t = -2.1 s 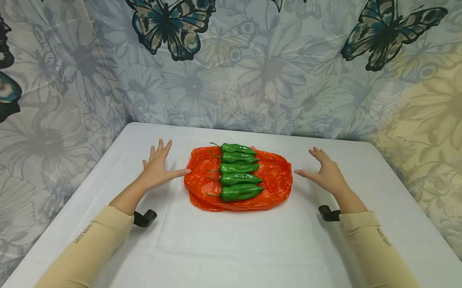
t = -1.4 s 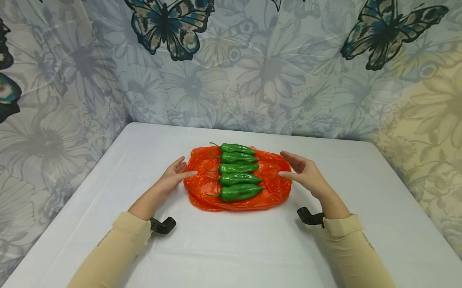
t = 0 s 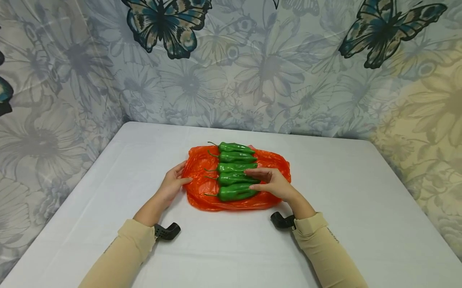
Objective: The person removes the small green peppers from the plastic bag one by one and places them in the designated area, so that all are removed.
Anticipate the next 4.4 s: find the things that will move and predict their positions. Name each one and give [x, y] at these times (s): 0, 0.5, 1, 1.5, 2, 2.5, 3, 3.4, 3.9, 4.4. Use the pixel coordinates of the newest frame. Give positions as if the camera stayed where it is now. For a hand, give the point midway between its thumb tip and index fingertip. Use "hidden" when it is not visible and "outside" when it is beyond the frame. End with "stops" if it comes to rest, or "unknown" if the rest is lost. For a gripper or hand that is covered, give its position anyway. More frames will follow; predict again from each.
green pepper: [236, 192] [236, 192] [237, 192] [238, 195] [239, 195] [240, 195] [242, 191] [249, 180] [269, 165] [289, 149]
right hand: [254, 180] [252, 187] [252, 190] [251, 193] [252, 194] [253, 193] [255, 187] [264, 176] [282, 162] [304, 148]

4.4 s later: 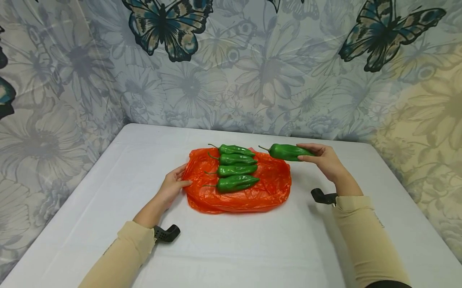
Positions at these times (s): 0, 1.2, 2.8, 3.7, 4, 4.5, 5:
green pepper: [289, 152] [305, 152] [304, 152] [301, 149] stops
right hand: [304, 150] [320, 150] [318, 153] [320, 137] [311, 126] [300, 122] [274, 130]

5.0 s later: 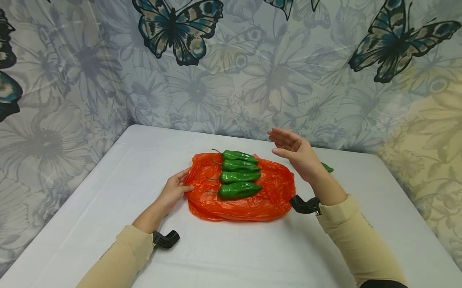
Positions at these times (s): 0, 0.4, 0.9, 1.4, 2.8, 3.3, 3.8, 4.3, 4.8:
green pepper: [238, 190] [238, 190] [238, 190] [238, 190] [237, 192] [236, 194] [236, 196] [237, 194] [244, 182]
right hand: [280, 139] [263, 151] [252, 165] [249, 170] [247, 189] [245, 192] [245, 194] [246, 192] [254, 181]

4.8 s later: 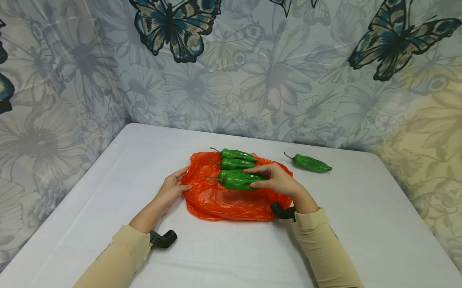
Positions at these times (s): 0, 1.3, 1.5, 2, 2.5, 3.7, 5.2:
green pepper: [243, 181] [279, 165] [283, 164] [292, 165] [303, 166] [317, 174] [314, 179]
right hand: [253, 180] [288, 165] [294, 163] [302, 164] [314, 165] [327, 173] [323, 179]

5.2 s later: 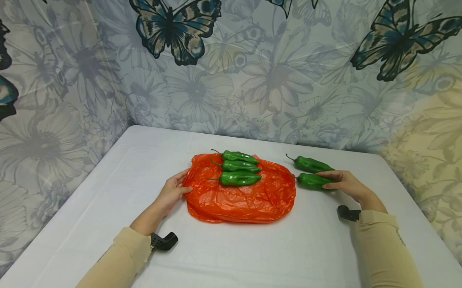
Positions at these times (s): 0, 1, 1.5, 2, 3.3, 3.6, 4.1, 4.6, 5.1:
right hand: [326, 181] [328, 168] [317, 163] [302, 158] [262, 159] [254, 162] [249, 167] [247, 174] [247, 177]

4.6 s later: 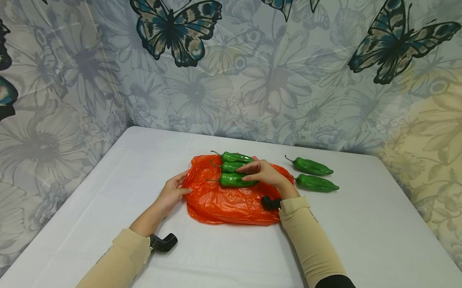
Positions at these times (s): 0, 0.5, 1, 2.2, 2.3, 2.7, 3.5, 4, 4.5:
green pepper: [238, 180] [237, 180] [238, 182] [241, 171] [243, 172] [252, 179] [268, 183] [290, 191] [311, 191]
right hand: [247, 175] [247, 178] [247, 180] [253, 171] [254, 172] [263, 179] [281, 183] [302, 190] [323, 191]

